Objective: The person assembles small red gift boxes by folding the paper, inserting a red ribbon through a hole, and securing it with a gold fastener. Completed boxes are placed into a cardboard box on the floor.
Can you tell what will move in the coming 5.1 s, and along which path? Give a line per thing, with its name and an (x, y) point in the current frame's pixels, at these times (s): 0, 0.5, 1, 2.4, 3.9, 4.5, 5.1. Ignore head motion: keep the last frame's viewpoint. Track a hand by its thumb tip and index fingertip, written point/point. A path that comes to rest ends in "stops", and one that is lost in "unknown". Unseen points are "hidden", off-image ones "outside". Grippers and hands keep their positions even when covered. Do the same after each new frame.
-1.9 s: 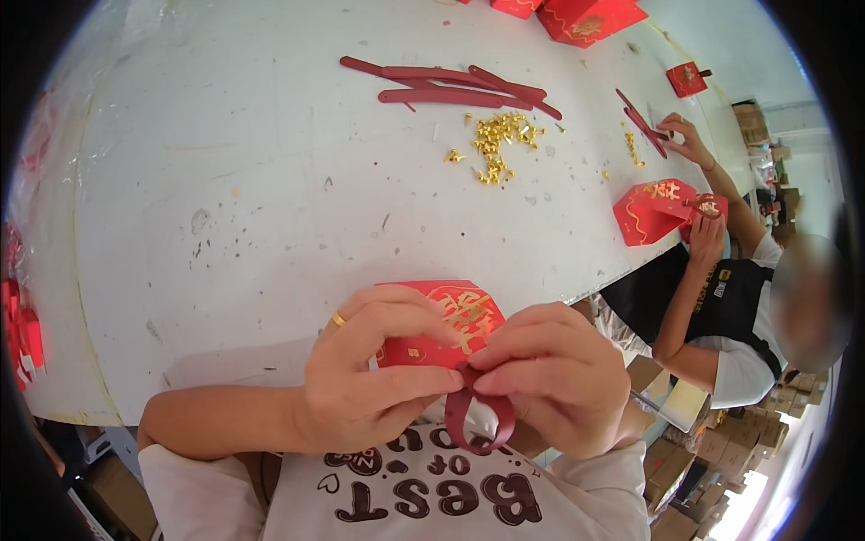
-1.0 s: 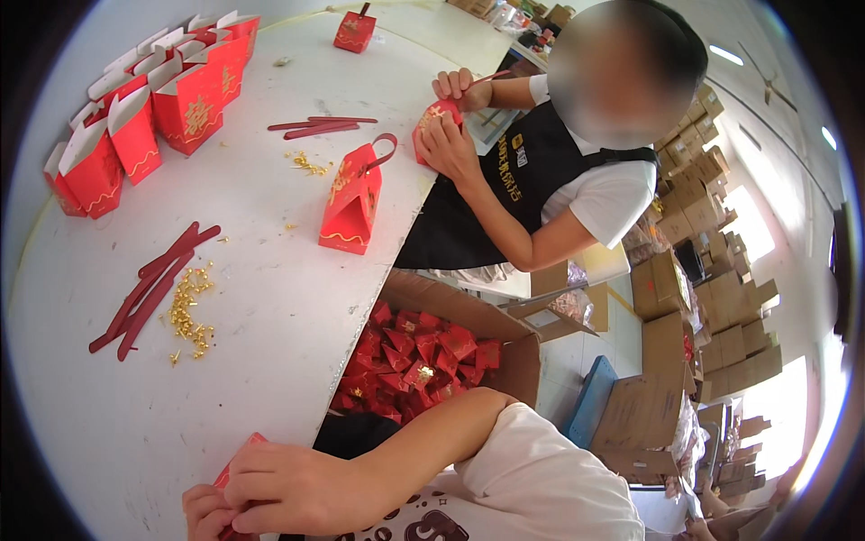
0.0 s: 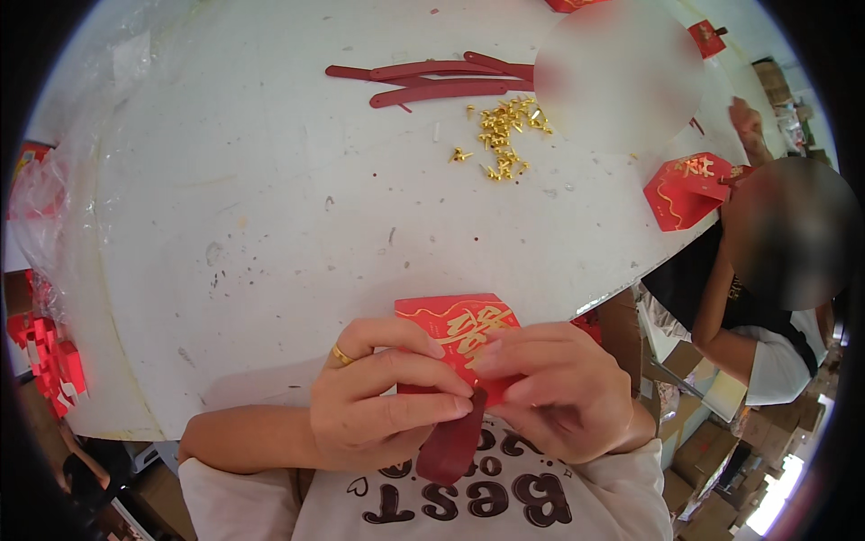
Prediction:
red gift box with gold lettering: (457, 338) (453, 337) (458, 336) (343, 302) (108, 145) stops
red gift box with gold lettering: hidden hidden hidden hidden hidden (593, 352) (461, 320)
dark red ribbon strap: (451, 444) (443, 444) (446, 432) (315, 283) (71, 123) stops
dark red ribbon strap: hidden hidden hidden hidden hidden (527, 425) (481, 239)
left hand: (437, 400)/(465, 401) (436, 392)/(464, 396) (439, 383)/(443, 378) (417, 376)/(456, 369) (37, 244)/(35, 229) (573, 390)/(649, 329) (451, 291)/(461, 256)
right hand: (489, 406)/(495, 385) (490, 401)/(506, 371) (491, 389)/(519, 354) (439, 373)/(454, 361) (575, 325)/(586, 339) (650, 318)/(598, 291) (486, 282)/(487, 253)

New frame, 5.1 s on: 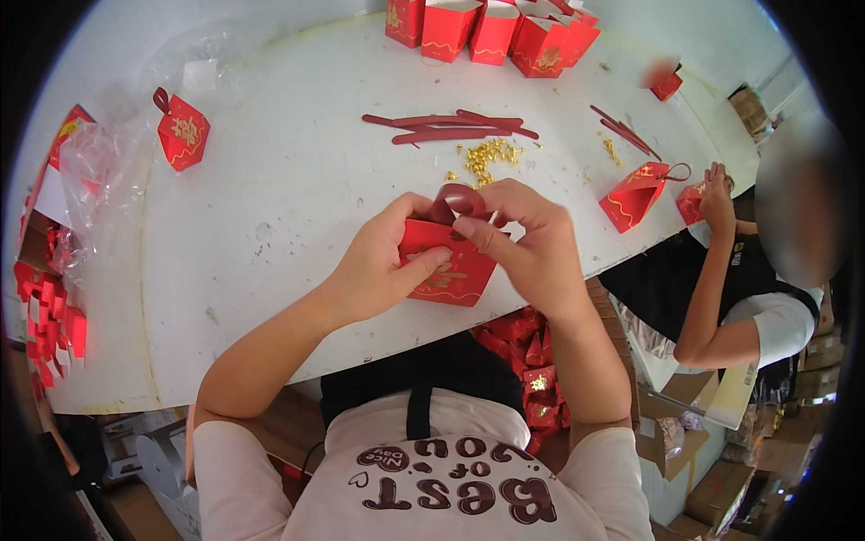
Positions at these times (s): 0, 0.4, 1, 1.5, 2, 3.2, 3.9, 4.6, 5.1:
red gift box with gold lettering: (182, 134) (182, 134) (182, 134) (182, 134) (182, 134) (208, 125) (269, 123) (258, 121) (258, 121)
red gift box with gold lettering: (449, 264) (453, 260) (462, 234) (458, 246) (440, 260) (433, 264) (437, 258) (439, 254) (437, 266)
dark red ribbon strap: (161, 100) (161, 100) (161, 100) (161, 100) (161, 100) (188, 87) (255, 76) (237, 77) (237, 77)
dark red ribbon strap: (459, 204) (468, 201) (437, 323) (443, 304) (455, 218) (488, 240) (488, 228) (460, 207) (423, 269)
left hand: (441, 244)/(449, 224) (443, 249)/(445, 231) (431, 292)/(421, 292) (434, 289)/(447, 267) (434, 206)/(458, 181) (247, 139)/(212, 138) (268, 125)/(246, 111) (458, 232)/(459, 194) (424, 271)/(428, 236)
right hand: (463, 227)/(463, 209) (477, 219)/(473, 213) (489, 306)/(494, 299) (482, 299)/(485, 288) (469, 260)/(475, 237) (478, 255)/(467, 235) (481, 240)/(478, 219) (480, 223)/(465, 212) (457, 273)/(454, 244)

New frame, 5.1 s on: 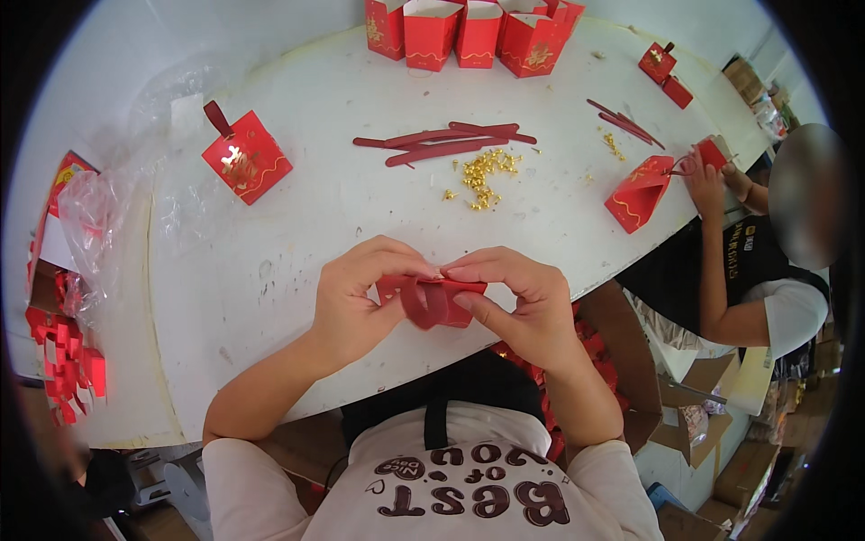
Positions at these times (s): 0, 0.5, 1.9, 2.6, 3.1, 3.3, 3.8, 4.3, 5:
red gift box with gold lettering: (439, 298) (431, 296) (439, 292) (437, 290) (436, 279) (440, 292) (444, 300) (447, 291) (451, 267)
dark red ribbon strap: (426, 302) (422, 263) (427, 259) (425, 258) (432, 266) (438, 277) (399, 314) (395, 313) (440, 266)
left hand: (428, 303)/(428, 269) (410, 279)/(410, 268) (412, 279)/(412, 276) (413, 281)/(411, 278) (408, 269)/(415, 238) (416, 273)/(427, 251) (399, 295)/(414, 285) (415, 309)/(439, 303) (425, 269)/(429, 249)
right hand: (461, 303)/(454, 275) (432, 299)/(443, 270) (435, 290)/(445, 271) (444, 292)/(450, 269) (450, 284)/(452, 262) (449, 292)/(447, 269) (443, 301)/(439, 288) (448, 297)/(449, 287) (482, 308)/(483, 287)

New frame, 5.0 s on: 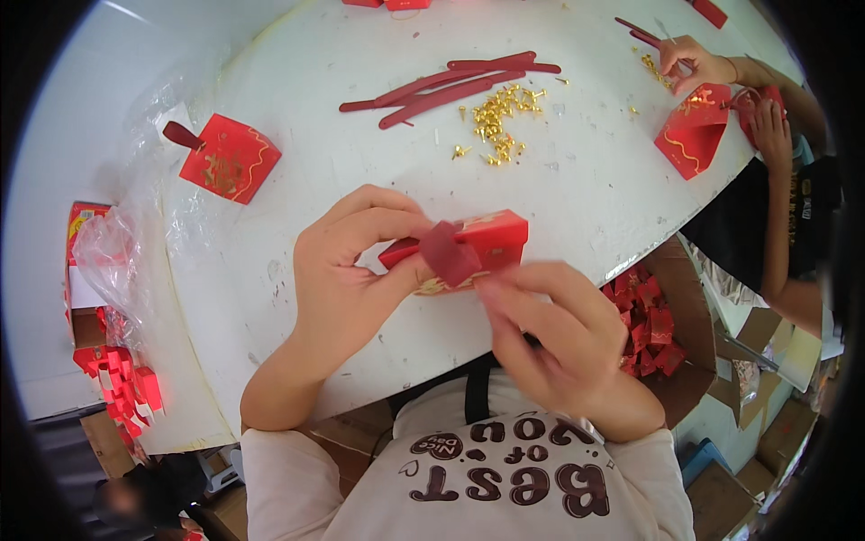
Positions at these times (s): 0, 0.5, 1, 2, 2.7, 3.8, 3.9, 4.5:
red gift box with gold lettering: (462, 253) (461, 259) (456, 255) (458, 302) (448, 293) (421, 290) (421, 289) (422, 281)
dark red ribbon strap: (447, 253) (480, 232) (517, 208) (409, 324) (397, 326) (375, 298) (375, 298) (361, 313)
left hand: (431, 258)/(430, 234) (437, 257)/(451, 225) (425, 242)/(439, 210) (420, 289)/(433, 301) (414, 269)/(403, 254) (394, 296)/(407, 264) (393, 297)/(407, 266) (393, 284)/(405, 269)
right hand: (503, 305)/(498, 287) (471, 254)/(483, 240) (585, 235)/(601, 226) (473, 298)/(454, 289) (460, 307)/(446, 293) (429, 300)/(431, 277) stops

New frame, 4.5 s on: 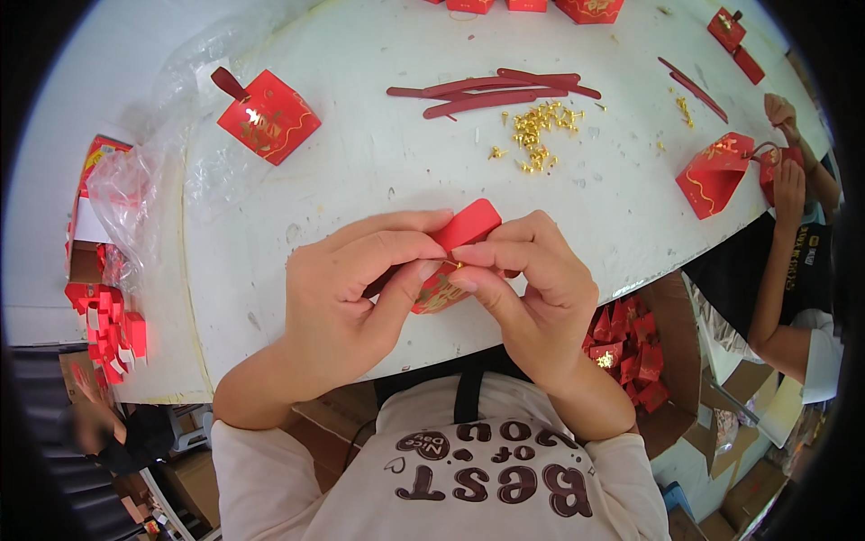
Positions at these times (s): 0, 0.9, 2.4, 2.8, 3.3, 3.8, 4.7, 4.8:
red gift box with gold lettering: (450, 260) (456, 265) (462, 286) (465, 304) (484, 315) (485, 326) stops
dark red ribbon strap: (385, 280) hidden (484, 271) (528, 296) (491, 289) (524, 319) (437, 342) (432, 319)
left hand: (422, 258)/(437, 245) (399, 273)/(425, 261) (440, 315)/(400, 295) (437, 328)/(448, 302) (443, 358)/(474, 321) (460, 367)/(479, 341) (461, 355)/(460, 339) (461, 355)/(463, 338)
right hand: (451, 280)/(463, 253) (447, 284)/(465, 263) (490, 326)/(500, 298) (503, 359)/(514, 342) (479, 363)/(477, 360) (499, 385)/(501, 370) (487, 389)/(494, 385) (479, 382)/(484, 376)

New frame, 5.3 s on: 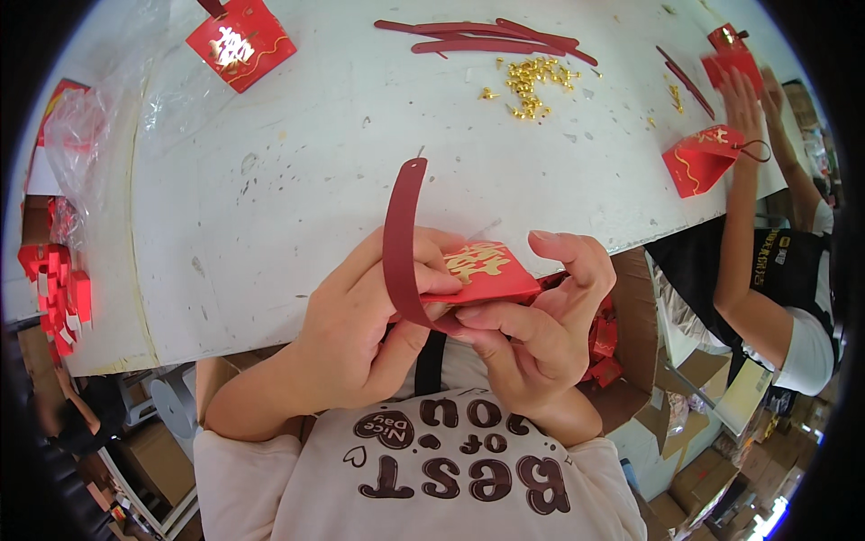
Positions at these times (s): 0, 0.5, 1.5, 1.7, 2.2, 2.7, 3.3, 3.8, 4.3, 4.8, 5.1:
red gift box with gold lettering: (480, 275) (459, 284) (452, 280) (453, 281) (457, 280) (455, 277) (460, 276) (450, 279) (457, 273) stops
dark red ribbon strap: (399, 257) (346, 284) (495, 321) (493, 317) (486, 342) (507, 354) (499, 370) (491, 363) (494, 377) stops
left hand: (432, 306)/(448, 284) (458, 344)/(451, 313) (455, 330)/(448, 311) (456, 334)/(451, 313) (447, 329)/(446, 318) (463, 341)/(462, 326) (463, 343)/(468, 328) (459, 362)/(461, 331) (456, 339)/(465, 327) (473, 340)/(454, 321) (472, 341)/(457, 318)
right hand: (451, 329)/(470, 309) (456, 338)/(488, 309) (517, 287)/(496, 252) (507, 288)/(488, 260) (513, 322)/(498, 294) (520, 335)/(495, 297) (519, 360)/(502, 330) (513, 330)/(488, 295) (522, 347)/(494, 320) (516, 346)/(498, 322) (525, 342)/(499, 315)

